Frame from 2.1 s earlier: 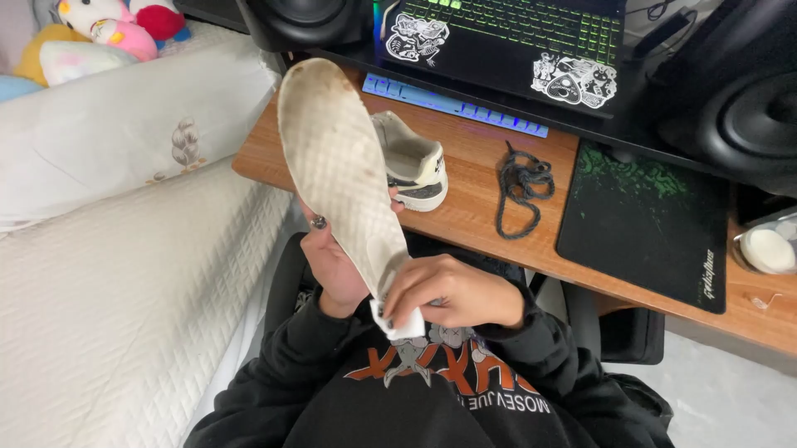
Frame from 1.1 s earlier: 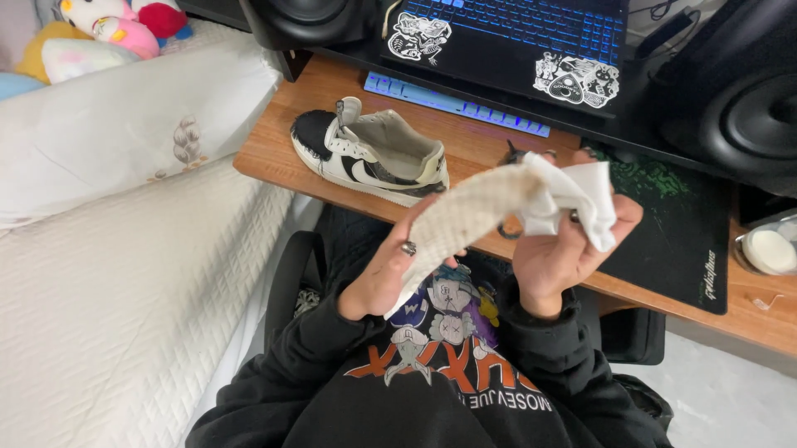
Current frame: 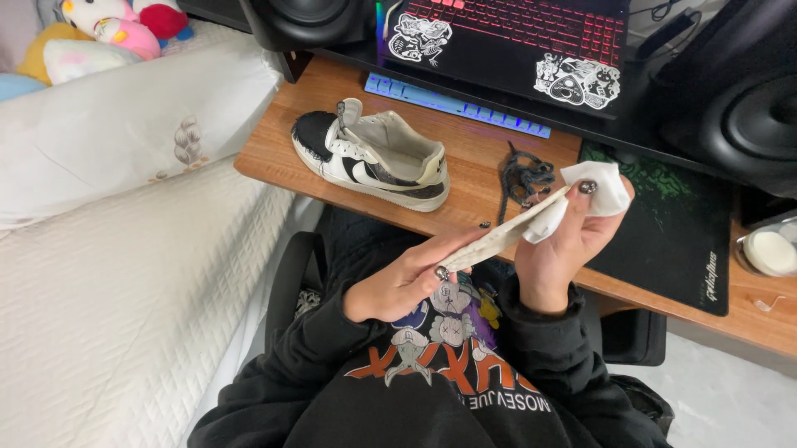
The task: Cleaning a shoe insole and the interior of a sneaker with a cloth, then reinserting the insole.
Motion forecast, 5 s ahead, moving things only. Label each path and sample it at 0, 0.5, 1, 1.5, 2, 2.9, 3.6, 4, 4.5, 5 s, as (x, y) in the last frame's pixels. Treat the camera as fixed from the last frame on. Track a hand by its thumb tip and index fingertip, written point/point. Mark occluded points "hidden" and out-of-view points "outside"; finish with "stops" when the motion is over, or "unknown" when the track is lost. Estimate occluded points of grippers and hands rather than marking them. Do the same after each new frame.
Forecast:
white shoe insole: (498, 238) (484, 224) (479, 233) (500, 231) (486, 216) (470, 206) (442, 231) (441, 231) (458, 227) (462, 235)
white cleaning cloth: (583, 197) (588, 203) (548, 214) (578, 196) (588, 186) (556, 190) (500, 224) (472, 243) (487, 231) (491, 212)
left hand: (442, 272)/(483, 228) (427, 256)/(457, 211) (436, 264)/(473, 218) (449, 268)/(482, 224) (432, 259)/(458, 211) (430, 262)/(450, 199) (441, 261)/(435, 196) (446, 259)/(457, 194) (438, 266)/(460, 219) (457, 273)/(479, 223)
right hand: (586, 186)/(606, 178) (593, 200)/(600, 172) (531, 191)/(550, 185) (576, 178)/(577, 167) (589, 169)/(586, 157) (572, 173)/(562, 155) (485, 218)/(488, 201) (461, 225)/(477, 210) (479, 212)/(484, 213) (491, 207)/(494, 204)

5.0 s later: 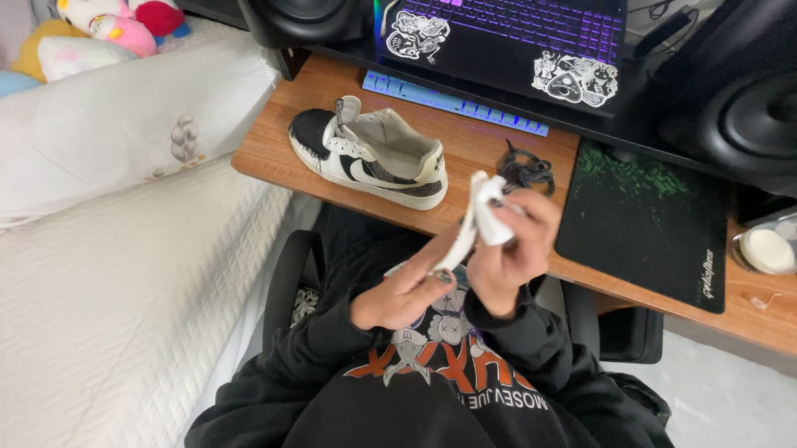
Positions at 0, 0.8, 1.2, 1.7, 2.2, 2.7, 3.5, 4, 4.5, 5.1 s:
white shoe insole: (462, 235) (341, 181) (414, 198) (455, 213) (481, 212) (421, 186) (345, 161) (438, 179) (309, 166) (392, 160)
white cleaning cloth: (491, 212) (377, 281) (408, 254) (480, 203) (543, 151) (442, 201) (370, 278) (422, 231) (361, 293) (422, 248)
left hand: (457, 273)/(478, 222) (296, 198)/(339, 144) (378, 204)/(433, 184) (444, 263)/(460, 226) (449, 265)/(473, 224) (405, 235)/(427, 205) (328, 188)/(371, 157) (405, 205)/(457, 208) (287, 185)/(343, 160) (364, 195)/(428, 171)
right hand: (490, 207)/(493, 204) (392, 277)/(369, 286) (411, 250)/(405, 251) (488, 184)/(483, 194) (541, 150)/(549, 135) (450, 200)/(441, 197) (379, 284)/(365, 284) (430, 223)/(420, 222) (371, 294)/(358, 297) (416, 238)/(417, 240)

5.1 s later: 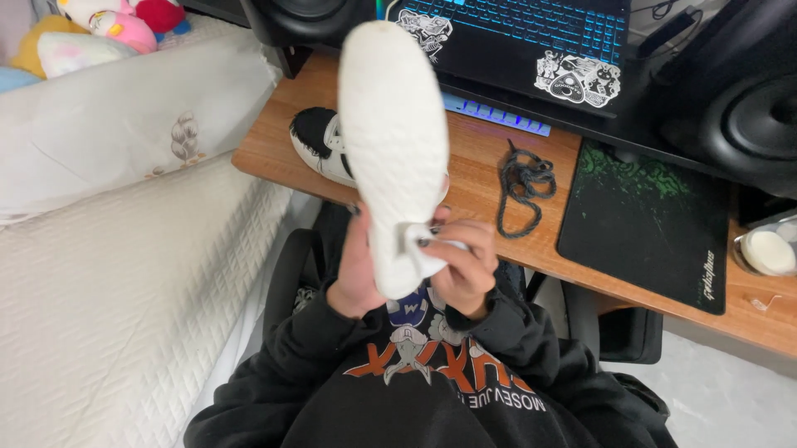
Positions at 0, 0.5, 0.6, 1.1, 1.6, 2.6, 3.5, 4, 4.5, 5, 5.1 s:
white shoe insole: (394, 162) (472, 189) (487, 211) (503, 250) (333, 157) (353, 171) (458, 236) (471, 276) (447, 260) (425, 255) (426, 258)
white cleaning cloth: (423, 250) (492, 229) (521, 216) (561, 200) (373, 283) (423, 255) (473, 264) (517, 208) (582, 205) (472, 225) (472, 227)
left hand: (366, 197)/(430, 174) (438, 280)/(453, 262) (442, 291)/(458, 274) (447, 290)/(480, 253) (325, 203)/(399, 171) (384, 222)/(413, 193) (423, 268)/(454, 254) (410, 278)/(464, 282) (397, 266)/(448, 250) (405, 272)/(425, 272) (405, 274)/(419, 278)
right hand: (417, 240)/(418, 242) (484, 220)/(499, 223) (524, 205)/(524, 208) (573, 202)/(578, 190) (386, 289)/(369, 287) (418, 253)/(418, 250) (458, 251)/(473, 256) (511, 203)/(514, 200) (577, 201)/(588, 189) (458, 226)/(462, 217) (461, 227)/(460, 215)

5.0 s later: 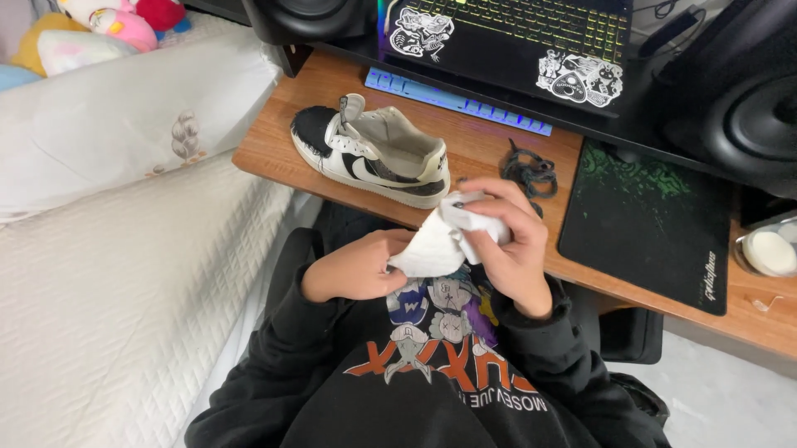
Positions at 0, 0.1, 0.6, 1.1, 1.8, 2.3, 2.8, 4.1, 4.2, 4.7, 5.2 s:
white shoe insole: (426, 251) (426, 254) (424, 250) (439, 248) (436, 245) (418, 251) (425, 231) (656, 154) (718, 160) (614, 200) (561, 158)
white cleaning cloth: (473, 221) (473, 223) (478, 232) (506, 217) (502, 215) (459, 223) (490, 225) (639, 229) (679, 244) (564, 245) (556, 210)
left hand: (406, 269)/(426, 269) (406, 270)/(420, 275) (433, 272)/(443, 254) (429, 262)/(434, 254) (424, 258)/(432, 251) (431, 261)/(435, 251) (416, 248)/(417, 258) (363, 178)/(341, 144) (356, 174)/(334, 142) (337, 169)/(314, 128) (364, 137)/(350, 82)
right hand: (459, 223)/(463, 213) (462, 223)/(461, 212) (460, 227)/(471, 225) (497, 210)/(506, 207) (492, 209)/(499, 200) (447, 229)/(450, 223) (477, 209)/(486, 211) (636, 240)/(637, 219) (674, 261)/(675, 234) (573, 242)/(571, 241) (553, 212)/(558, 197)

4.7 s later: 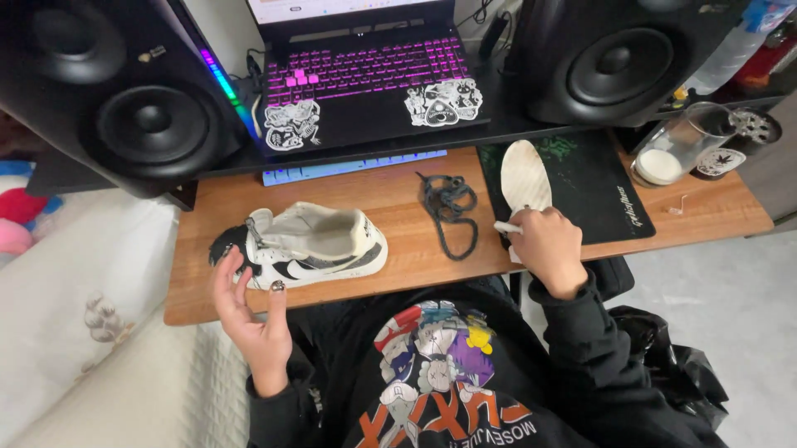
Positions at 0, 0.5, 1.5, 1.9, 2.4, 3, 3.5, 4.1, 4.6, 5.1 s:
white shoe insole: (527, 193) (443, 206) stops
white cleaning cloth: (509, 234) (486, 217) (337, 225) (329, 229) (317, 233) hidden hidden hidden hidden hidden
black and white sneaker: (300, 246) (300, 246) (312, 235) (317, 238) (321, 238) (322, 238) (317, 237) (322, 239) (325, 235) (339, 236)
left hand: (274, 284)/(233, 258) (287, 235)/(248, 194) (253, 256)/(267, 255) (275, 268)/(277, 259) (321, 272)/(301, 243) (315, 265)/(300, 239) (299, 264)/(297, 243) (301, 264)/(301, 245) (301, 258)/(303, 241) (316, 255)/(311, 244)
right hand: (515, 228)/(514, 227) (485, 220)/(482, 206) (354, 231)/(350, 229) (354, 242)/(352, 245) (339, 239)/(332, 237) (335, 252)/(322, 254) (310, 241)/(311, 244) (328, 242)/(326, 242) (323, 235)/(318, 230) (375, 262)/(375, 256)

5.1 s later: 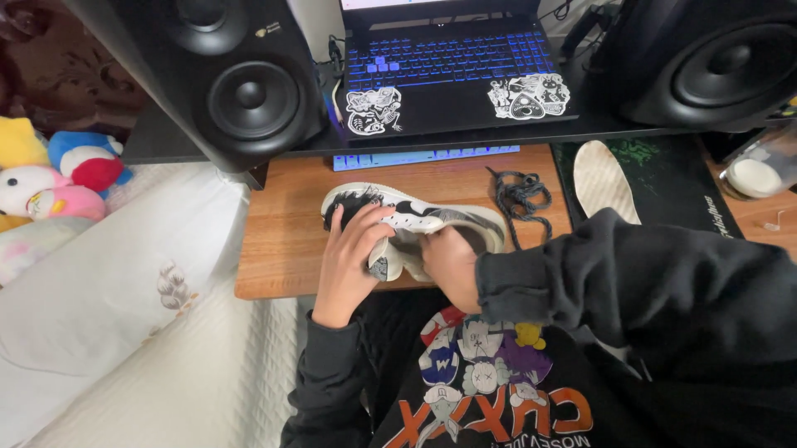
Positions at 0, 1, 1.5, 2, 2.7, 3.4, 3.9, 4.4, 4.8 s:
white cleaning cloth: hidden hidden (431, 216) hidden hidden hidden hidden (409, 229) hidden
black and white sneaker: (411, 230) (401, 222) (400, 216) (397, 215) (397, 215) (397, 213) (399, 212) (400, 215) (399, 219)
left hand: (389, 248)/(391, 236) (381, 245)/(387, 224) (394, 241)/(385, 216) (396, 237)/(385, 217) (388, 234)/(383, 217) (392, 233)/(386, 214) (404, 233)/(387, 214) (413, 237)/(391, 215) (402, 236)/(390, 219)
right hand: (442, 260)/(440, 254) (384, 216)/(378, 213) (456, 242)/(467, 244) (393, 222)/(391, 223) (405, 218)/(406, 229) (368, 220)/(368, 226) (369, 225)/(371, 229) (420, 223)/(390, 230) (372, 238)/(370, 234)

